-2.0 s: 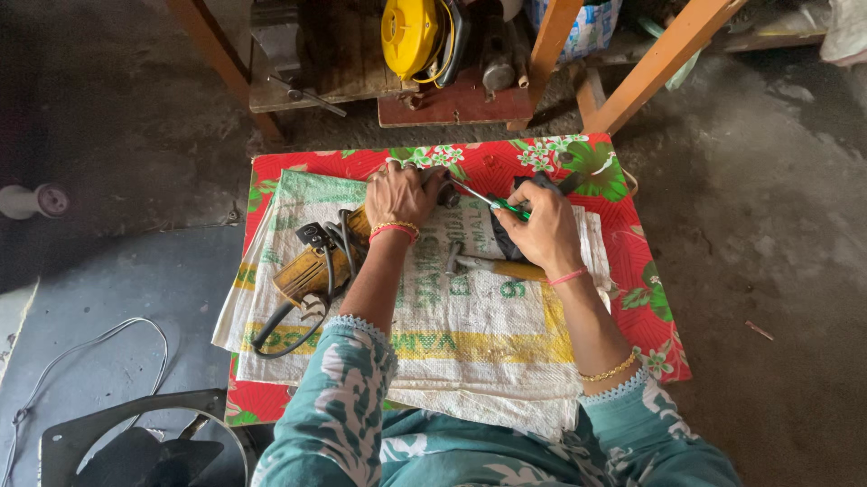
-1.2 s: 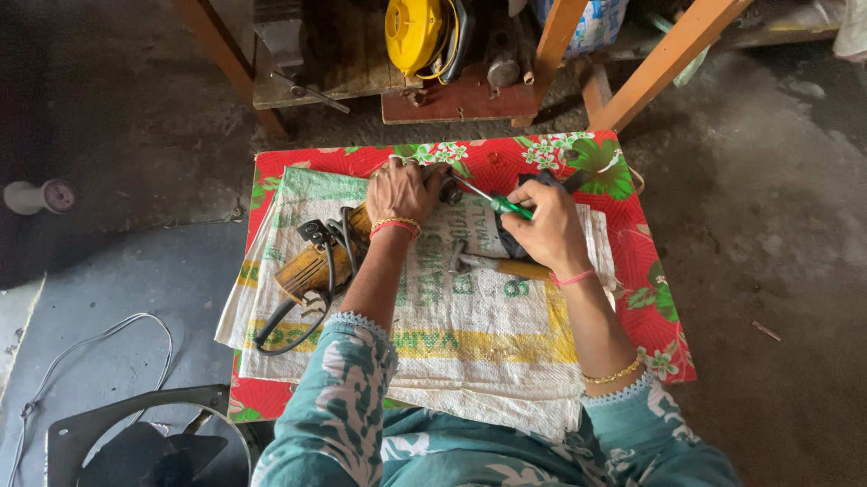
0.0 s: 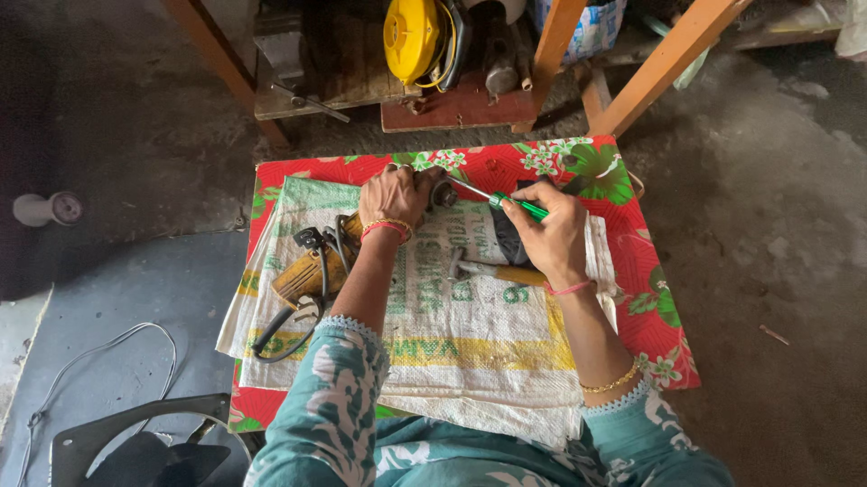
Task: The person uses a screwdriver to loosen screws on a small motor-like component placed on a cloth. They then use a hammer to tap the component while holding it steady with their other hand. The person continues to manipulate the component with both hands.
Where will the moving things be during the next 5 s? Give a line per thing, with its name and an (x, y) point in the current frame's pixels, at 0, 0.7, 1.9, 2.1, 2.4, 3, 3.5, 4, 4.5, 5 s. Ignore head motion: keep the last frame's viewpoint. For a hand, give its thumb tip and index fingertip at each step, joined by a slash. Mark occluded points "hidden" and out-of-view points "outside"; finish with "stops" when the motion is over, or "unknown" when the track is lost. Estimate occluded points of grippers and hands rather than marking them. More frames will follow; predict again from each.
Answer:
green-handled screwdriver: (497, 199) (502, 196) (495, 194) (497, 193) (500, 195) (506, 189) (501, 186) (499, 182) (499, 180) (500, 195)
right hand: (505, 203)/(516, 200) (516, 194)/(519, 196) (503, 211)/(507, 197) (501, 198)/(513, 191) (508, 201)/(508, 193) (514, 173)/(529, 187) (499, 198)/(518, 185) (499, 192)/(512, 180) (499, 191)/(516, 176) (507, 203)/(519, 193)

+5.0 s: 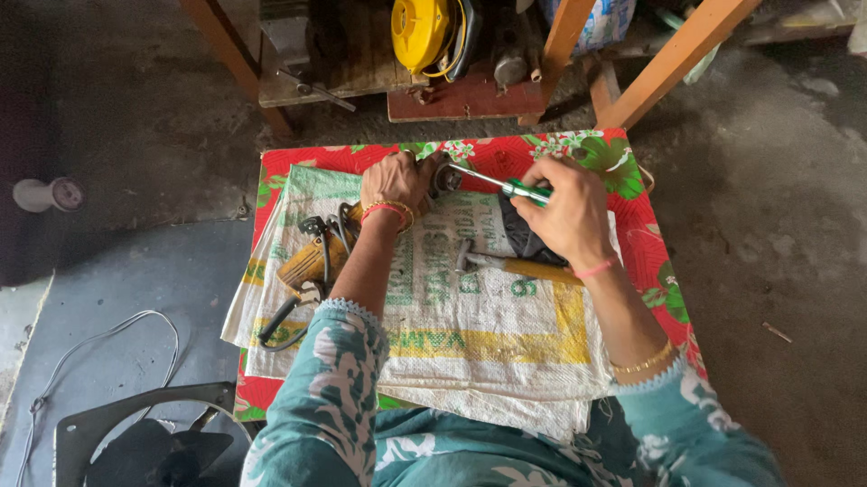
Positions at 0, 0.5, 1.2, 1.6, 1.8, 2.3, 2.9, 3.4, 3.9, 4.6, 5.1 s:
green-handled screwdriver: (508, 187) (493, 216) stops
right hand: (515, 195)/(527, 185) (493, 225)/(509, 219) (489, 221)/(505, 216) (494, 212)/(505, 216) (493, 213)/(503, 215) (492, 217)/(505, 220) stops

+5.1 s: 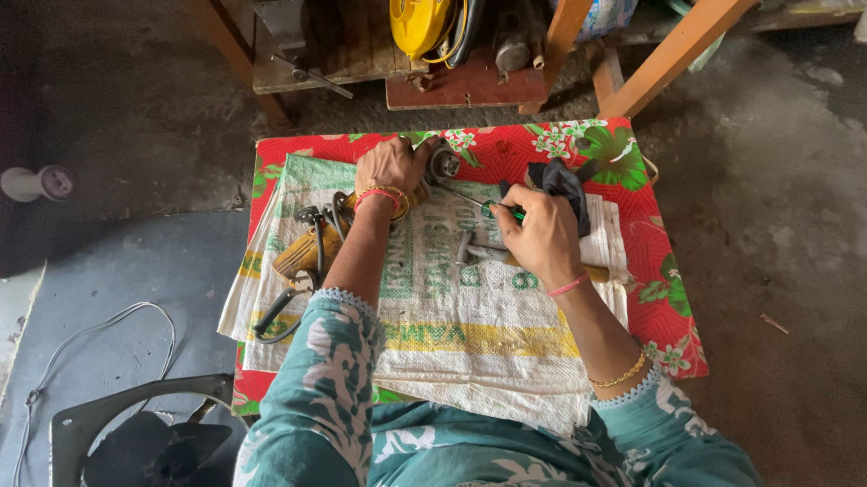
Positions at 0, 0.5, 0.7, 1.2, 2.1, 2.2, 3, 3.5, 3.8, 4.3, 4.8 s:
right hand: (493, 207)/(505, 213) (492, 207)/(507, 197) (502, 196)/(518, 193) (486, 215)/(501, 208) (490, 217)/(500, 206) (487, 216)/(498, 204) (484, 212)/(491, 195) (483, 209)/(493, 199) (499, 217)/(485, 200) (482, 204)/(499, 198) (465, 193)/(485, 188)

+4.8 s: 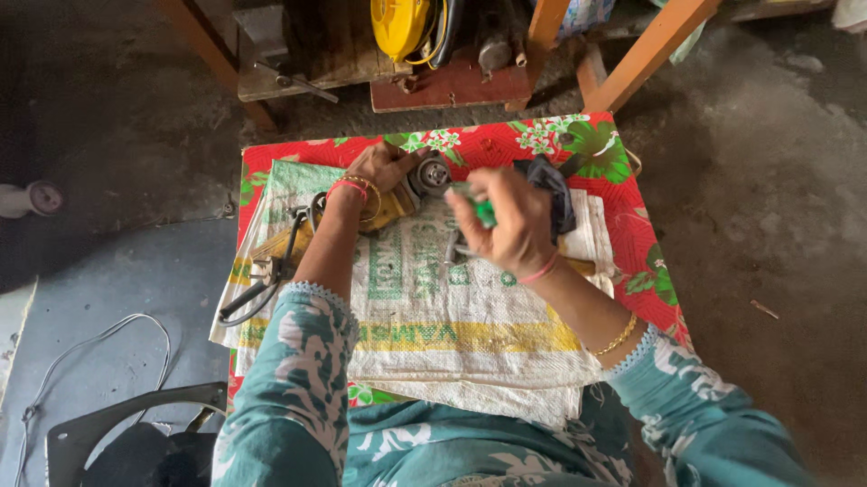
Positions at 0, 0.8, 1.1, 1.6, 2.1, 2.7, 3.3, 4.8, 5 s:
green-handled screwdriver: (474, 204) (466, 177) (463, 178) (472, 178) (497, 162) (497, 161) (495, 166) (490, 168) (488, 162)
left hand: (429, 148)/(414, 167) (431, 145)/(408, 164) (431, 144)/(408, 163) (428, 141)/(407, 148) (426, 143)/(408, 157) (425, 142)/(408, 153) (427, 141)/(407, 152) (425, 142)/(405, 161) (428, 144)/(405, 166)
right hand: (452, 192)/(471, 186) (452, 187)/(466, 129) (465, 187)/(471, 162) (478, 182)/(488, 165) (514, 161)/(524, 141) (515, 162)/(524, 143) (513, 167)/(524, 149) (488, 178)/(524, 171) (488, 172)/(508, 155)

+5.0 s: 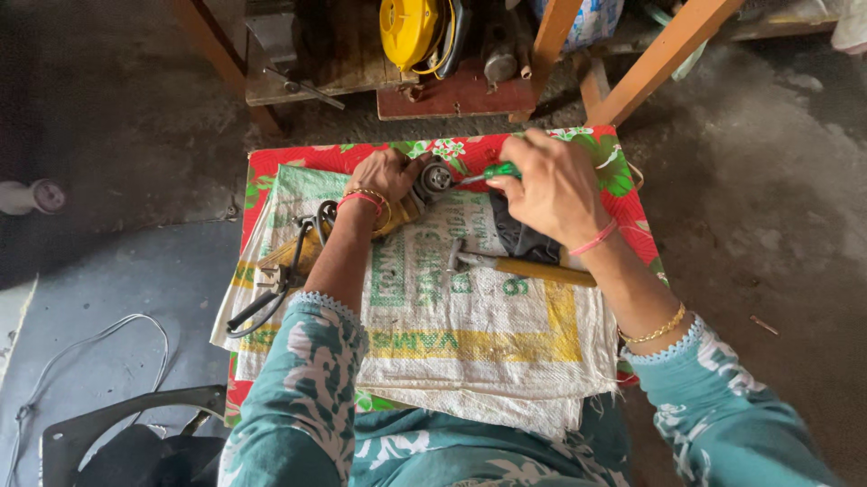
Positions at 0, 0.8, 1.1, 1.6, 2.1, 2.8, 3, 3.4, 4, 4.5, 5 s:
right hand: (491, 182)/(512, 165) (555, 134)/(538, 185) (570, 134)/(551, 178) (495, 164)/(534, 159) (488, 168)/(529, 165) (487, 186)/(519, 182) (490, 158)/(517, 169) (503, 123)/(527, 159) (516, 154)/(536, 169) (587, 97)/(553, 138) (552, 115)/(530, 164)

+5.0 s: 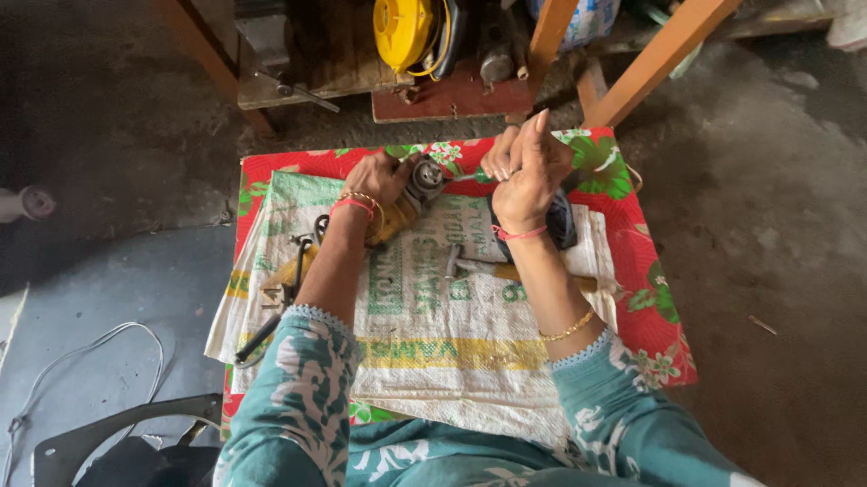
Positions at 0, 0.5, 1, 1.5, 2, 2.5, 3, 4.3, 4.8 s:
green-handled screwdriver: (484, 174) (499, 162) (492, 178) (507, 203) (492, 207) (506, 191) (499, 176) (493, 170) (491, 173)
yellow angle grinder with black cord: (347, 237) (347, 238) (359, 248) (359, 250) (351, 243) (357, 229) stops
left hand: (420, 151)/(406, 170) (419, 156)/(404, 170) (457, 222)/(407, 157) (417, 230)/(392, 182) (411, 257)/(405, 196) (436, 258)/(395, 170) (437, 249)/(395, 186) stops
right hand: (550, 119)/(528, 167) (564, 87)/(551, 143) (519, 109)/(508, 139) (552, 141)/(536, 172) (517, 145)/(513, 175) (523, 111)/(525, 138) (541, 76)/(511, 113) (484, 99)/(512, 111) (523, 78)/(511, 131)

